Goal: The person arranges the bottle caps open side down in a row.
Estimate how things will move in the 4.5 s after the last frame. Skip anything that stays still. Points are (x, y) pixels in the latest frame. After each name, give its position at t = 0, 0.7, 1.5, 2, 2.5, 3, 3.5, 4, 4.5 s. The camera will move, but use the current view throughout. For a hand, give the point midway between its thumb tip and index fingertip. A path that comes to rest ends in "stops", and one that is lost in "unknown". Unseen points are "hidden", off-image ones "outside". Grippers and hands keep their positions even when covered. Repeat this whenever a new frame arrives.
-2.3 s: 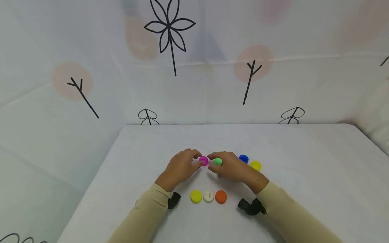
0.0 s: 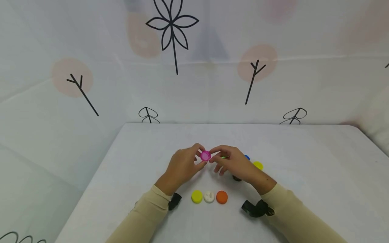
magenta bottle cap: (205, 156) (211, 158) (212, 154) (214, 153) (222, 158) (231, 172) (235, 184) (236, 191) (235, 193)
left hand: (211, 158) (217, 160) (217, 156) (218, 156) (226, 158) (240, 175) (241, 187) (241, 195) (240, 197)
right hand: (216, 157) (218, 155) (218, 155) (220, 156) (228, 162) (238, 177) (242, 188) (242, 195) (242, 198)

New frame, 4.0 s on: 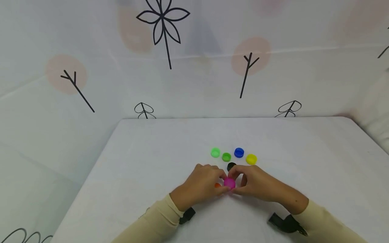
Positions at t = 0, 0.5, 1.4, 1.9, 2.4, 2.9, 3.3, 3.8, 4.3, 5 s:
black bottle cap: (231, 167) (231, 167) (231, 167) (231, 167) (231, 167) (231, 167) (231, 167) (232, 171) (234, 175) (233, 169)
left hand: (234, 187) (233, 189) (232, 190) (232, 190) (232, 191) (232, 176) (235, 172) (234, 175) (237, 178) (237, 172)
right hand: (234, 187) (235, 190) (234, 190) (234, 190) (235, 189) (241, 169) (241, 171) (241, 174) (242, 178) (240, 174)

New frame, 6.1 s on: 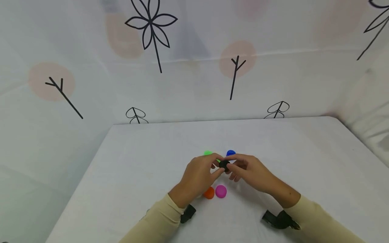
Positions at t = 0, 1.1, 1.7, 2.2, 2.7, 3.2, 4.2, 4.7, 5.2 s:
black bottle cap: (224, 165) (229, 171) (232, 173) (232, 175) (233, 182) (232, 189) (232, 194) stops
left hand: (230, 166) (233, 175) (235, 176) (235, 179) (236, 185) (235, 193) (234, 197) (235, 197) (228, 186)
right hand: (230, 165) (236, 172) (239, 175) (240, 177) (241, 186) (241, 194) (239, 199) stops

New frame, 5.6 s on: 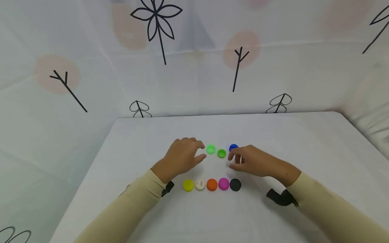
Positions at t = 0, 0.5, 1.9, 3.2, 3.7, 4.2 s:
light mint-green bottle cap: (210, 149) (210, 149) (210, 147) (230, 152) (239, 158) (245, 161)
left hand: (210, 153) (212, 149) (213, 147) (234, 152) (243, 159) (250, 163)
right hand: (235, 167) (222, 151) (217, 149) (238, 156) (248, 157) (253, 160)

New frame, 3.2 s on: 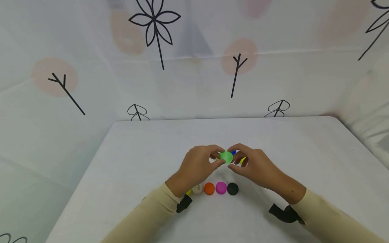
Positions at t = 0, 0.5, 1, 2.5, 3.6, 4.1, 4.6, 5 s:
light mint-green bottle cap: (227, 157) (236, 163) (242, 167) (244, 182) (244, 187) stops
left hand: (230, 158) (239, 165) (247, 169) (249, 186) stops
right hand: (234, 162) (244, 163) (249, 166) (253, 184) (253, 190) stops

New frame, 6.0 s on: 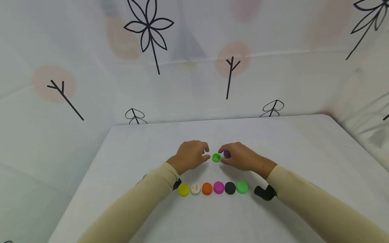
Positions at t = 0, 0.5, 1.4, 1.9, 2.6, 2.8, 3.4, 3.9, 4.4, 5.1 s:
small green bottle cap: (216, 157) (216, 157) (216, 158) (216, 154) (218, 147) (220, 150) (227, 158) (241, 163) (248, 168) (253, 176)
left hand: (214, 156) (218, 157) (218, 159) (219, 154) (222, 149) (224, 151) (231, 160) (244, 166) (253, 171) (258, 179)
right hand: (226, 159) (223, 159) (223, 161) (223, 156) (225, 149) (227, 150) (234, 159) (247, 165) (255, 171) (260, 178)

